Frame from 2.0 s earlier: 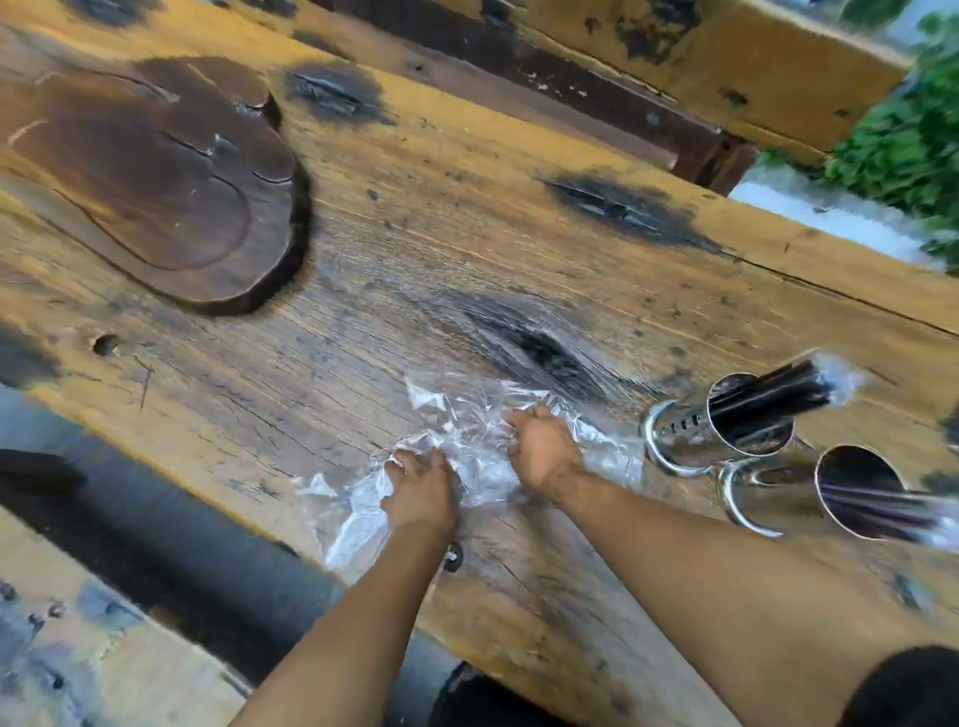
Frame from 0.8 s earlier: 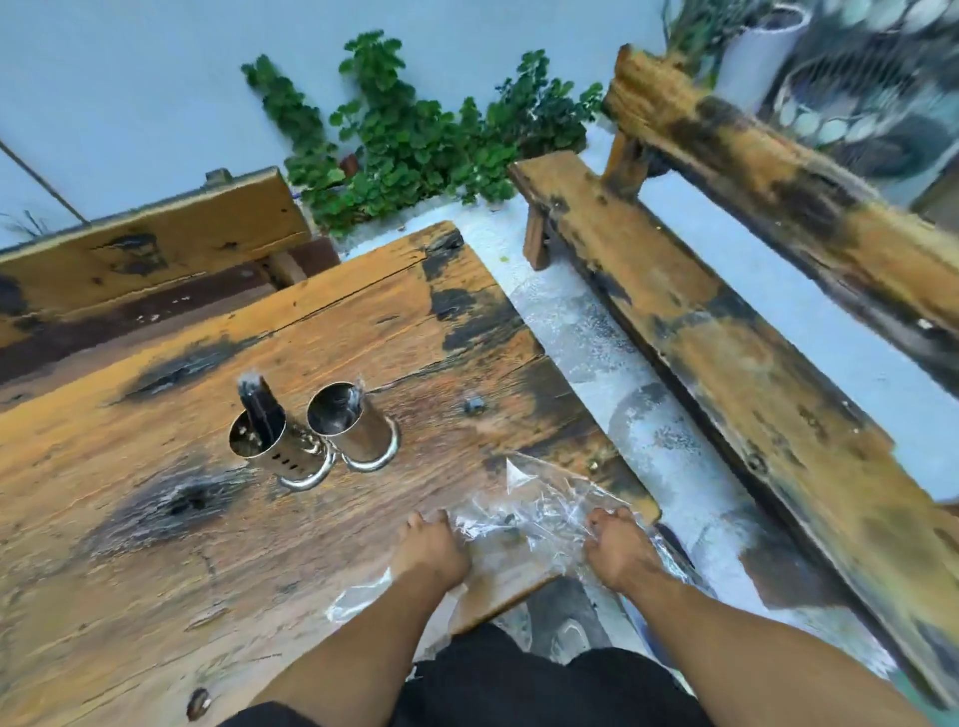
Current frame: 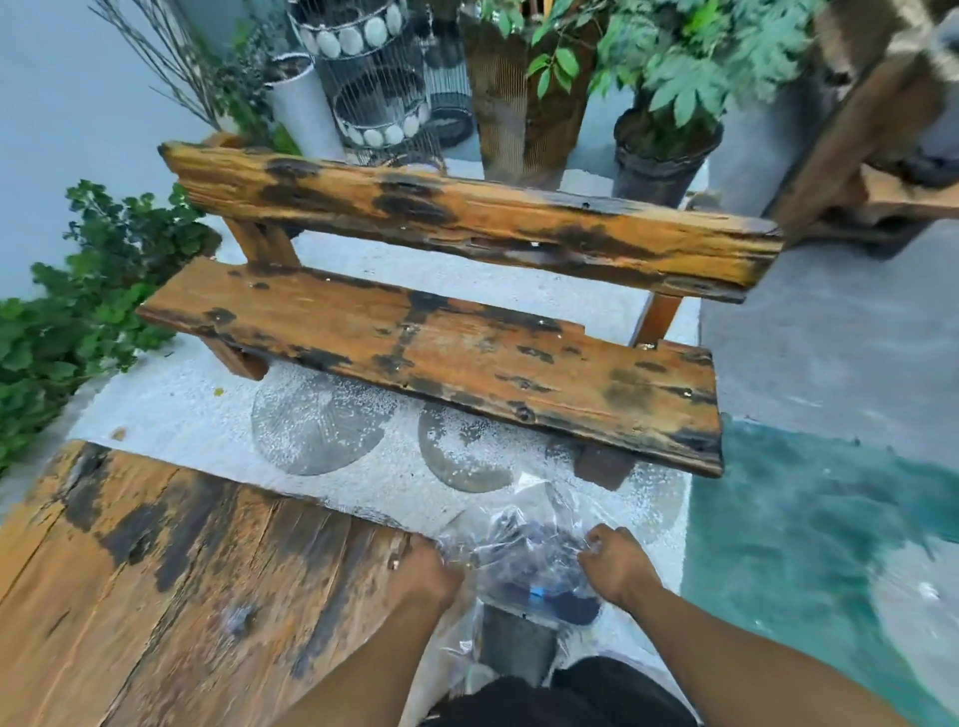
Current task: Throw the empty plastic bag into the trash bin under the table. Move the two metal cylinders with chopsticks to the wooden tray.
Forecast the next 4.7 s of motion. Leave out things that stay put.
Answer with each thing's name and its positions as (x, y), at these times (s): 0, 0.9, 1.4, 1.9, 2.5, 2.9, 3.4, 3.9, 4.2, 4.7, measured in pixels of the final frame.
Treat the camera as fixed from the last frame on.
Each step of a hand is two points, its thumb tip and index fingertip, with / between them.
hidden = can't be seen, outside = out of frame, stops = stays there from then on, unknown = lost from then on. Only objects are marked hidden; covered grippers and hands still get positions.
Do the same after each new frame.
clear plastic bag: (512, 558) (566, 546) (548, 574) (533, 578) (536, 574) stops
left hand: (466, 563)/(426, 552) (526, 530)/(512, 529) (529, 557)/(521, 562) (511, 578)/(510, 581) (515, 558)/(505, 566) (545, 572)/(538, 583) (528, 574)/(521, 591) (490, 598)/(490, 613) (456, 614)/(461, 630) (373, 712)/(386, 722)
right hand: (585, 557)/(590, 544) (604, 544)/(604, 533) (567, 571)/(564, 566) (554, 566)/(562, 564) (563, 569)/(565, 572) (572, 578)/(572, 588) (572, 599)/(572, 616) (562, 600)/(560, 617) (551, 587)/(558, 601) (465, 642)/(485, 654)

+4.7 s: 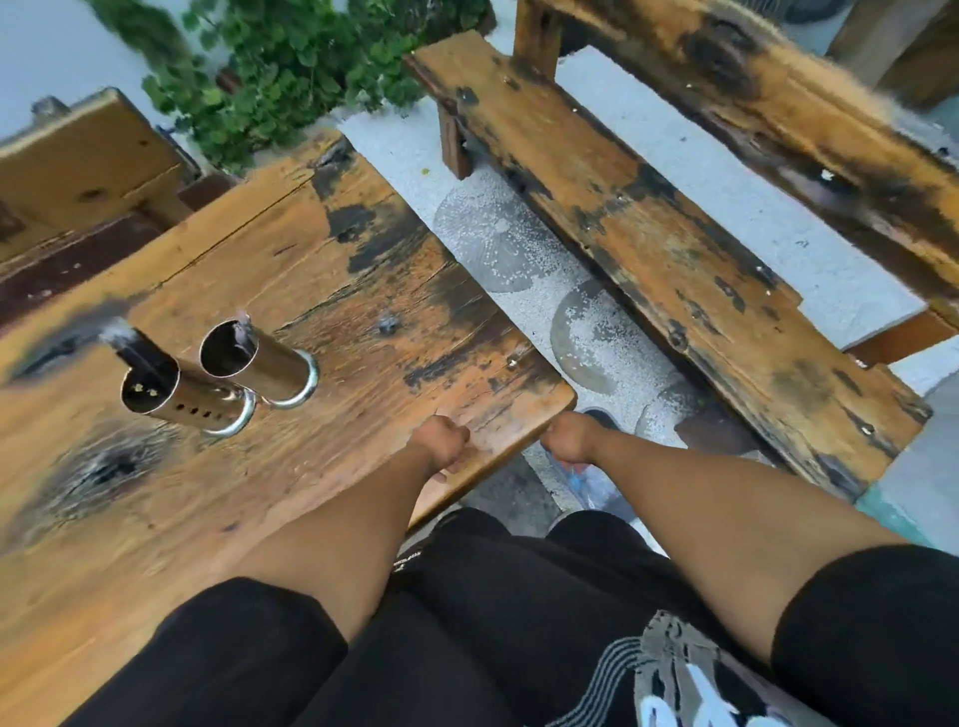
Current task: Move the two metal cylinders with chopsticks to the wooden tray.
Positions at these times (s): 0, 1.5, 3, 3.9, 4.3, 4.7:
perforated metal cylinder with black chopsticks: (183, 397) (183, 397) (164, 394) (143, 513) (106, 559) (55, 661)
metal cylinder with brown chopsticks: (258, 361) (258, 361) (255, 361) (236, 456) (207, 480) (158, 554)
left hand: (456, 431)/(458, 445) (238, 528)/(243, 533) (206, 407)/(160, 393) (192, 519)/(141, 510) (166, 550)/(108, 554) (110, 636)/(75, 655)
right hand: (544, 439)/(554, 456) (336, 448)/(343, 455) (255, 403)/(276, 383) (237, 504)/(259, 462) (208, 528)/(238, 472) (167, 607)/(192, 542)

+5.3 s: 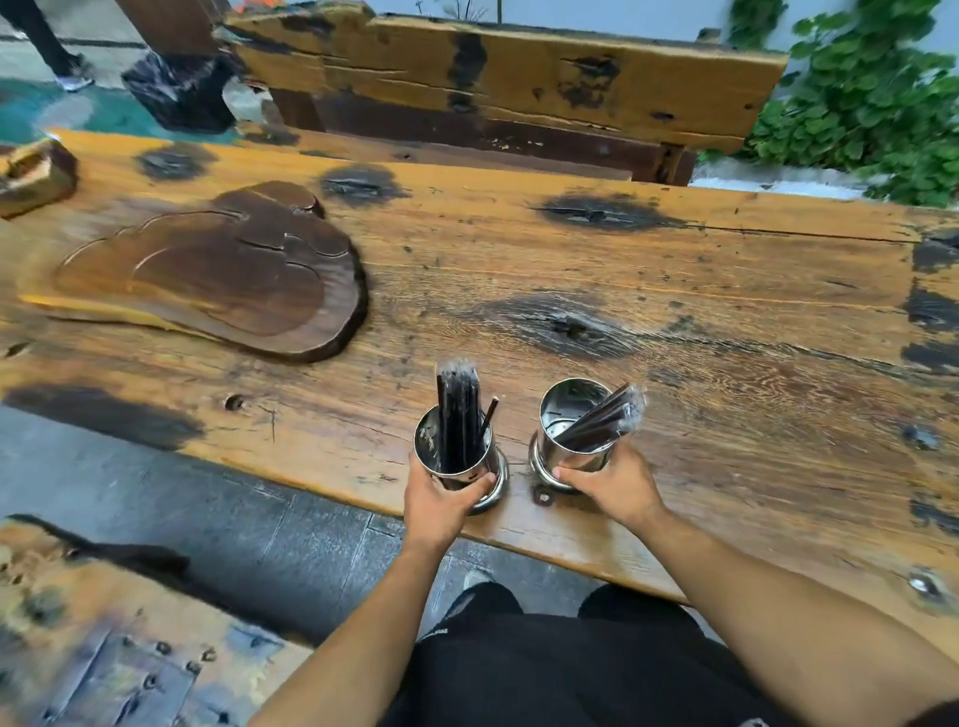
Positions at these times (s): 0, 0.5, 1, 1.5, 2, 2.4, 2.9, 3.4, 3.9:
perforated metal cylinder with black chopsticks: (458, 454) (405, 431) (329, 399) (208, 379) (152, 346) (104, 306) (45, 264) (81, 230) (120, 226)
metal cylinder with brown chopsticks: (574, 430) (504, 421) (430, 399) (315, 369) (235, 321) (178, 292) (113, 265) (149, 246) (176, 237)
left hand: (497, 482)/(448, 445) (438, 456)/(393, 422) (365, 419)/(326, 394) (234, 399)/(214, 376) (183, 367)/(161, 352) (130, 324)/(121, 308) (67, 288)/(67, 263) (98, 257)/(94, 233) (133, 247)/(135, 232)
right hand: (552, 473)/(577, 440) (481, 461)/(509, 428) (413, 438)/(443, 409) (283, 403)/(330, 387) (220, 361)/(239, 341) (165, 325)/(178, 317) (93, 292)/(111, 290) (130, 271)/(146, 269) (155, 259)/(175, 258)

